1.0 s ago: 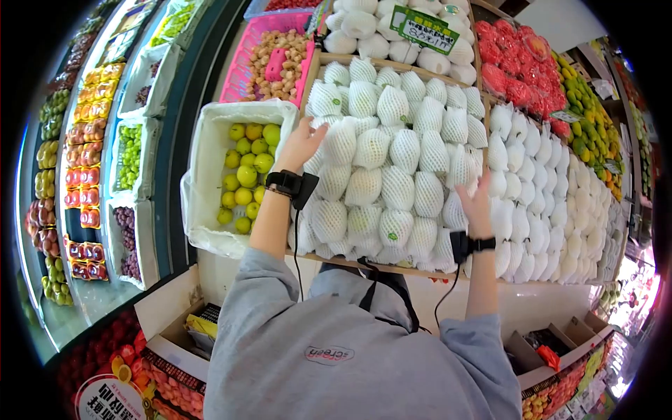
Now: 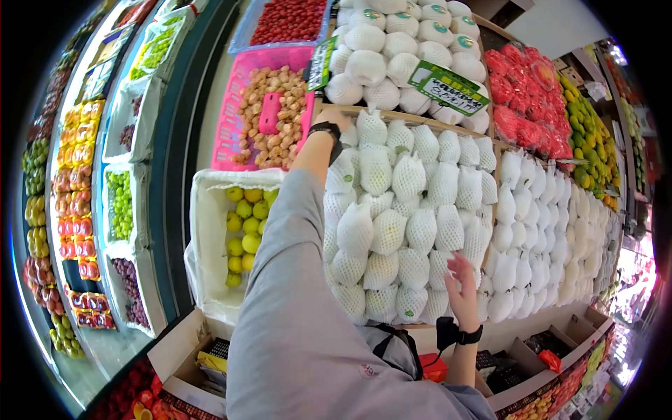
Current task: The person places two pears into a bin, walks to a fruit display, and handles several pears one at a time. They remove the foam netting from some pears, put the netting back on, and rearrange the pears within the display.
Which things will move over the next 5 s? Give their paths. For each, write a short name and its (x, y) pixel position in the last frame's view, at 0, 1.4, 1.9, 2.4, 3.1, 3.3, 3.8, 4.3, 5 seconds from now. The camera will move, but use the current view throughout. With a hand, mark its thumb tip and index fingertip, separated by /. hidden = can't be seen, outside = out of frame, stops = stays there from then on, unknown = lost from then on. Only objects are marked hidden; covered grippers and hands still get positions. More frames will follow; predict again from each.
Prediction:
left hand: (352, 119)/(337, 120) (413, 146)/(396, 117) (398, 142)/(401, 116) (458, 174)/(452, 152) outside outside outside (303, 408)/(302, 402) (362, 309)/(342, 296)
right hand: (448, 277)/(459, 256) (467, 308)/(471, 296) (458, 311)/(463, 301) (452, 324)/(451, 321) (446, 377)/(449, 371) (442, 381)/(439, 381) (405, 379)/(405, 378) (378, 385)/(384, 377) (503, 219)/(516, 205)

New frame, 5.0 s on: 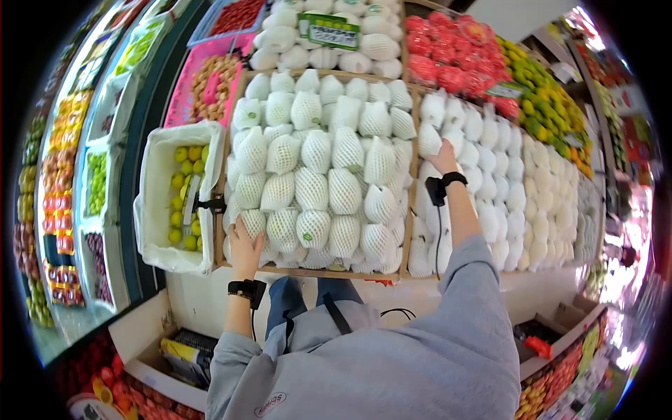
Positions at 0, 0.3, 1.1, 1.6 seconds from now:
left hand: (261, 234)/(238, 215) (261, 233)/(236, 215) (261, 240)/(235, 220) (163, 309)/(163, 310)
right hand: (428, 154)/(442, 140) (421, 147)/(433, 131) (422, 142)/(439, 136) (183, 284)/(191, 292)

